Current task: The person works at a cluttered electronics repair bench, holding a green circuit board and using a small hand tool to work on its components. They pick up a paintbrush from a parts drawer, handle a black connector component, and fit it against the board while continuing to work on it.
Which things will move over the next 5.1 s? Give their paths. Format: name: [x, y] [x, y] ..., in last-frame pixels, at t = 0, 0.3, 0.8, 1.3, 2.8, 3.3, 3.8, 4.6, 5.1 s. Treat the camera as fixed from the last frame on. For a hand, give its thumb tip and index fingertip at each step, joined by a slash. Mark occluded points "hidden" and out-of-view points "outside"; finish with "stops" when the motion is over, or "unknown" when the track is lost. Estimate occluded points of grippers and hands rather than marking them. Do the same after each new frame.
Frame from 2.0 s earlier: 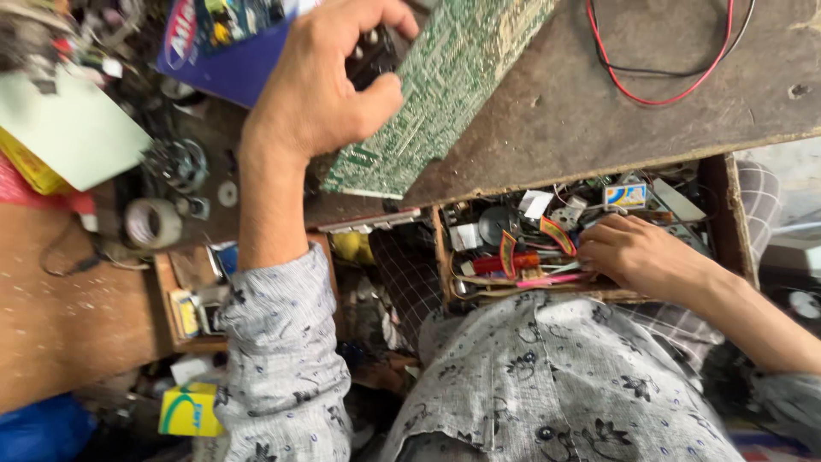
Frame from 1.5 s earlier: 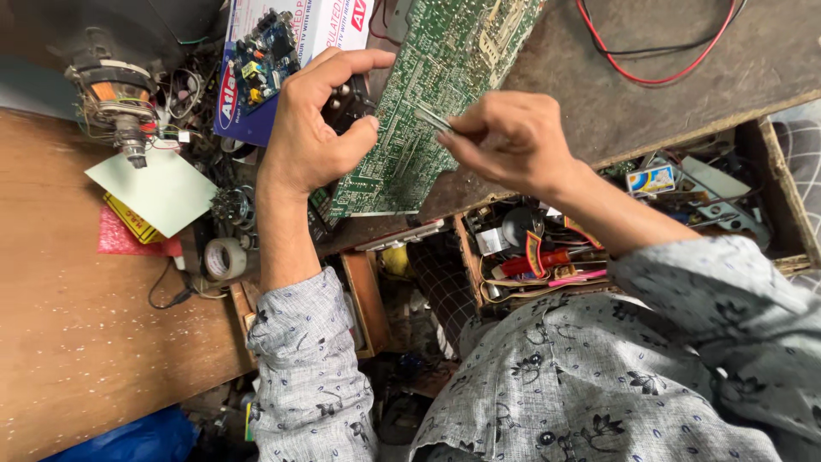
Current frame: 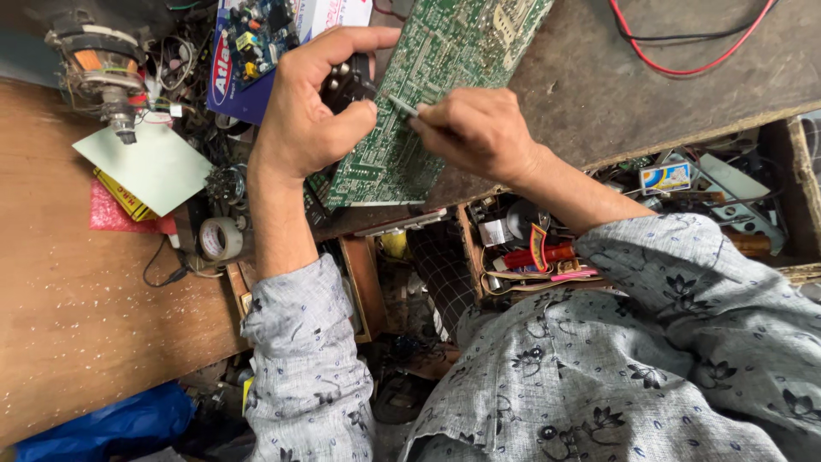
green and brown circuit board: [430, 71] [428, 74] [425, 75] [425, 69] [425, 70] [426, 64] [427, 64] [426, 49] [424, 58]
metal tweezers: [408, 109] [400, 121] [399, 120] [399, 102] [399, 104] [406, 90] [404, 96] [404, 72] [392, 104]
black connector block: [346, 87] [345, 86] [343, 84] [341, 83] [342, 78] [344, 76] [340, 78] [342, 75] [334, 76]
left hand: [364, 104]/[389, 47] [363, 102]/[386, 47] [359, 99]/[385, 42] [357, 99]/[381, 37] [356, 98]/[379, 35] [355, 96]/[380, 31] stops
right hand: [415, 129]/[432, 127] [411, 121]/[430, 127] [414, 119]/[425, 116] [404, 123]/[415, 116] [410, 113]/[423, 113] [411, 108]/[422, 105] [407, 115]/[419, 113] [410, 88]/[423, 86] [406, 101]/[415, 97]

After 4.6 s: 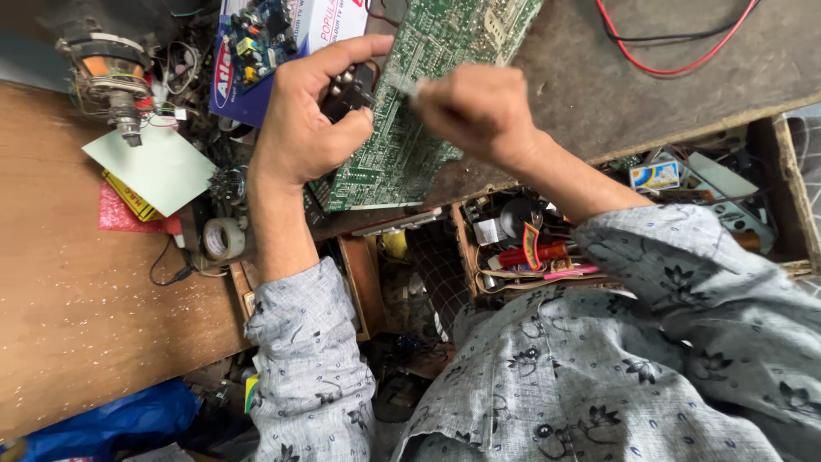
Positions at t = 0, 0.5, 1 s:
metal tweezers: [408, 87] [396, 117] [410, 85]
right hand: [414, 102]/[426, 101] [409, 114]/[419, 111] [420, 86]/[433, 86]

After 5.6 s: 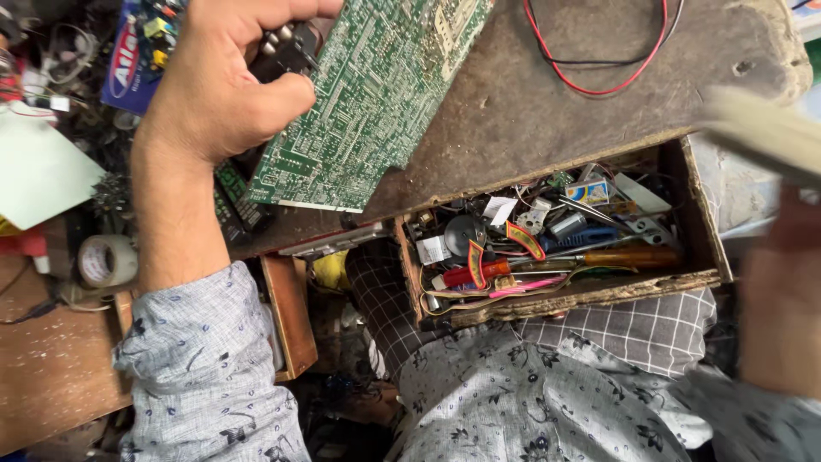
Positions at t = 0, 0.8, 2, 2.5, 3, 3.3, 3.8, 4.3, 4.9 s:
green and brown circuit board: [372, 83] [399, 62] [392, 50] [402, 60] [389, 79] [384, 107] [385, 108] [387, 102] [404, 95]
green-handled paintbrush: [776, 135] hidden [495, 105] outside [525, 238] [605, 235] [538, 241] [541, 236] [546, 241]
black connector block: [282, 54] [291, 46] [285, 41] [300, 40] [290, 42] [270, 60] [281, 61] [283, 51] [284, 49]
left hand: [293, 74]/[334, 15] [305, 76]/[339, 12] [296, 71]/[328, 2] [311, 69]/[340, 4] [305, 75]/[318, 35] [287, 86]/[284, 74] [297, 80]/[294, 67] [296, 84]/[300, 59] [292, 86]/[320, 17]

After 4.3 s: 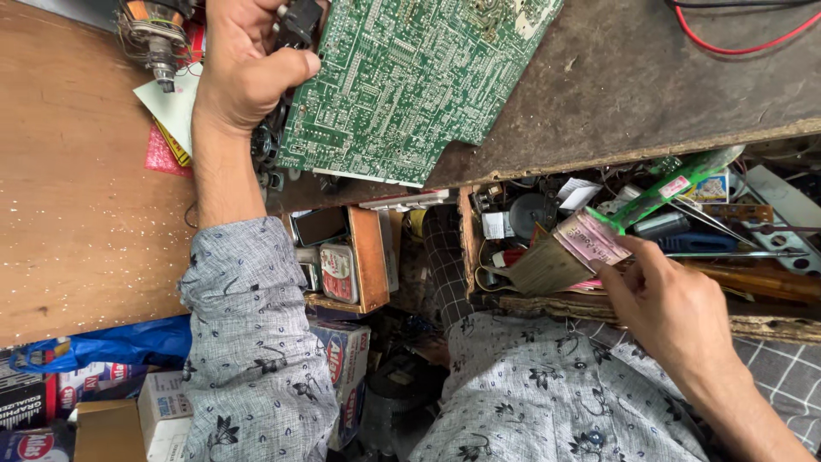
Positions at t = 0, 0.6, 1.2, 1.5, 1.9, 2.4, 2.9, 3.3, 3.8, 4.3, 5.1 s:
green and brown circuit board: [410, 71] [420, 66] [419, 66] [418, 68] [420, 65] [440, 37] outside [648, 25] [571, 112] [568, 121] [555, 47]
green-handled paintbrush: [613, 228] [619, 235] [619, 236] [619, 236] [620, 234] [604, 224] [587, 232] stops
black connector block: [298, 26] [294, 25] [294, 25] [292, 26] [295, 23] [299, 24] [338, 60] [355, 167] [328, 236] [405, 282] [388, 218]
left hand: [313, 58]/[315, 32] [304, 62]/outside [300, 63]/outside [299, 64]/outside [301, 62]/outside [313, 59]/outside [345, 88]/[370, 6] [348, 195]/[376, 112] [327, 245]/[324, 195] [393, 279]/[408, 244] [391, 223]/[378, 188]
right hand: [603, 276]/[628, 236] [623, 278]/[634, 252] [623, 280]/[634, 255] [622, 282]/[633, 256] [621, 279]/[631, 254] [603, 260]/[610, 241] outside [592, 68]/outside [617, 143]/[716, 79] [637, 212]/[654, 106] [614, 152]/[624, 18]

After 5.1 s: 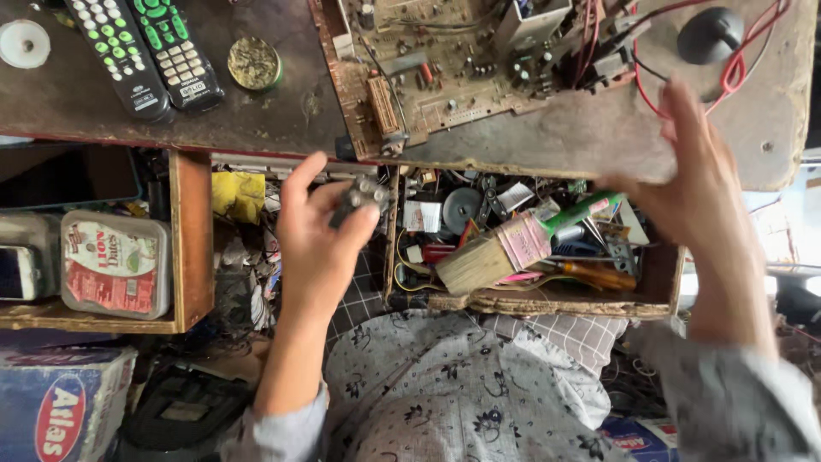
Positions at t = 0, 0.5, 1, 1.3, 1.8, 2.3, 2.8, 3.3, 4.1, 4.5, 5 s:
green and brown circuit board: [475, 45] [475, 45] [475, 45] [475, 45] [480, 46] [500, 38] [515, 25] [559, 4] outside outside outside
black connector block: [359, 201] [504, 238] [565, 56] [561, 63] [539, 69] [531, 52] [538, 58] [562, 45] [557, 49] [546, 49] [552, 44]
left hand: [374, 210]/[338, 155] [486, 265]/[477, 215] [413, 198]/[354, 156] [415, 181]/[387, 151] [434, 142]/[395, 123] [464, 116]/[422, 94] [468, 110]/[425, 78] [457, 89]/[447, 46] [466, 79]/[489, 50] [460, 78]/[490, 51] [459, 82]/[490, 51]
right hand: [601, 180]/[664, 82] [515, 252]/[503, 221] [589, 54]/[580, 57] [580, 71]/[575, 52] [558, 95]/[562, 55] [552, 77]/[544, 37] [550, 77]/[547, 37] [571, 66]/[573, 23] [570, 64]/[575, 35] [556, 66]/[561, 40] [559, 63]/[575, 36]

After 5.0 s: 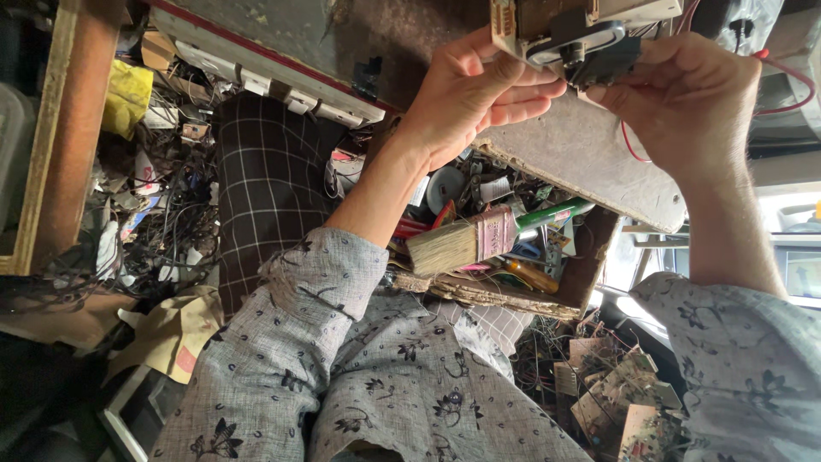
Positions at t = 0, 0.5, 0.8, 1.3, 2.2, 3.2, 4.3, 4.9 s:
black connector block: [605, 62] [612, 65] [611, 60] [607, 58] [592, 70] [587, 66] stops
left hand: [519, 63]/[545, 43] [522, 60]/[543, 49] [524, 61]/[546, 44] [521, 63]/[548, 34] [521, 69]/[547, 46] [517, 66]/[531, 67] [516, 70]/[542, 45] [506, 73]/[530, 62]
right hand: [603, 82]/[630, 62] [607, 87]/[643, 64] [608, 81]/[634, 60] [614, 76]/[624, 55] [607, 79]/[618, 59] [597, 76]/[597, 46] [562, 64]/[573, 26] [565, 76]/[603, 24]

